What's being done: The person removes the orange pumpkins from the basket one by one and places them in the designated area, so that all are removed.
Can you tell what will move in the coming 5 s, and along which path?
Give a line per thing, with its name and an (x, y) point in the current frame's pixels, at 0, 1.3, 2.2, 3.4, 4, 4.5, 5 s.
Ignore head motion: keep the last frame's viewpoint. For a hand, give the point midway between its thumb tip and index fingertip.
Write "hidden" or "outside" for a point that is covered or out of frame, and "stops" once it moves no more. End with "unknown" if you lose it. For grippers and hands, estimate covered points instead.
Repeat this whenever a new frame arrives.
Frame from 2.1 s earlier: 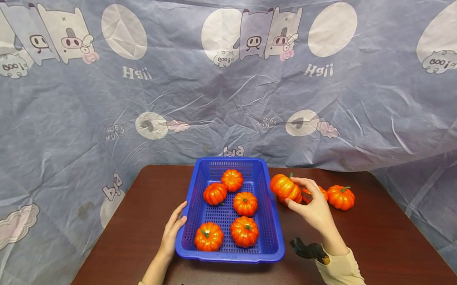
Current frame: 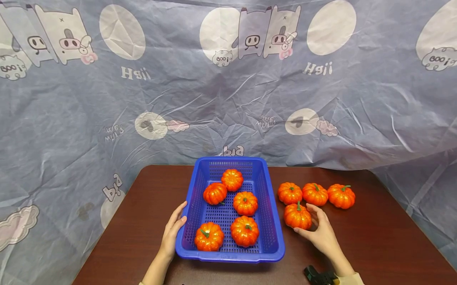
small orange pumpkin: (245, 203) (245, 203) (245, 203) (242, 204) (237, 207) (243, 203) (266, 193)
right hand: (306, 217) (294, 182) (249, 181) (246, 199) (244, 196) (249, 190) (277, 181)

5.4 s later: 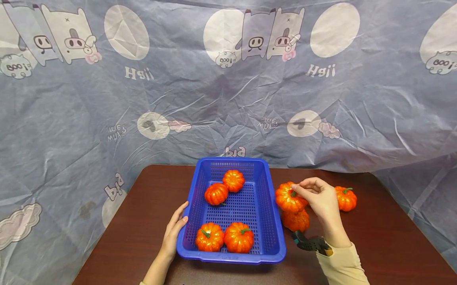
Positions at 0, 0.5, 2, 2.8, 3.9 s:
small orange pumpkin: (291, 198) (312, 207) (324, 220) stops
right hand: (302, 186) (325, 196) (340, 208) (338, 190) (261, 189)

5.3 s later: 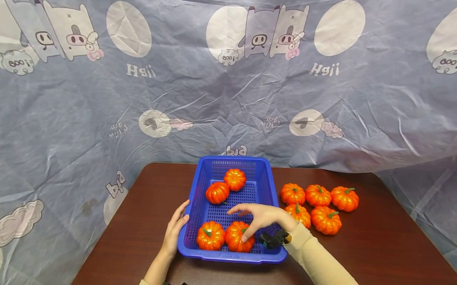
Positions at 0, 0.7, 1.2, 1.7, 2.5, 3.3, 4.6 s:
small orange pumpkin: (239, 237) (239, 238) (239, 234) (237, 215) (269, 185) (313, 189) (360, 208)
right hand: (240, 226) (244, 236) (243, 229) (244, 210) (282, 182) (328, 189) (376, 211)

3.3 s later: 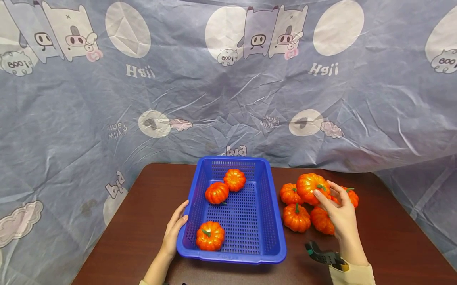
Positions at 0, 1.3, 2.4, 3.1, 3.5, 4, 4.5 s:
small orange pumpkin: (313, 188) (359, 208) (356, 223) stops
right hand: (327, 188) (376, 210) (372, 220) (373, 223) (380, 218) (363, 201) (328, 181)

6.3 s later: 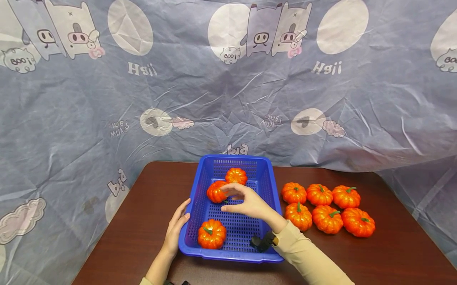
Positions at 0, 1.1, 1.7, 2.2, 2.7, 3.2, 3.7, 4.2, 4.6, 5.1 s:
small orange pumpkin: (212, 234) (212, 234) (213, 235) (213, 235) (212, 231) (215, 205) (238, 191) (261, 191) (279, 194) (296, 210)
right hand: (227, 199) (217, 226) (221, 233) (222, 233) (221, 227) (226, 202) (250, 192) (275, 192) (295, 197) (311, 214)

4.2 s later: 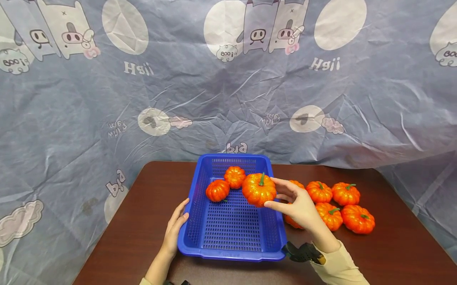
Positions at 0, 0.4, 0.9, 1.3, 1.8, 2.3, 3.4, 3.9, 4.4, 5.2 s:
small orange pumpkin: (258, 190) (277, 193) (294, 209) (303, 224) (306, 238) (305, 242) stops
right hand: (274, 191) (293, 196) (310, 212) (319, 225) (321, 238) (319, 241) (312, 201) (285, 179) (258, 169) (232, 167)

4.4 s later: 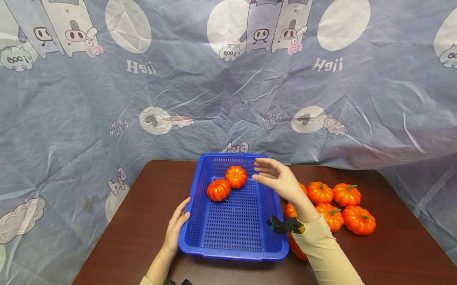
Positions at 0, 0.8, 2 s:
right hand: (260, 169) (233, 167) (231, 186)

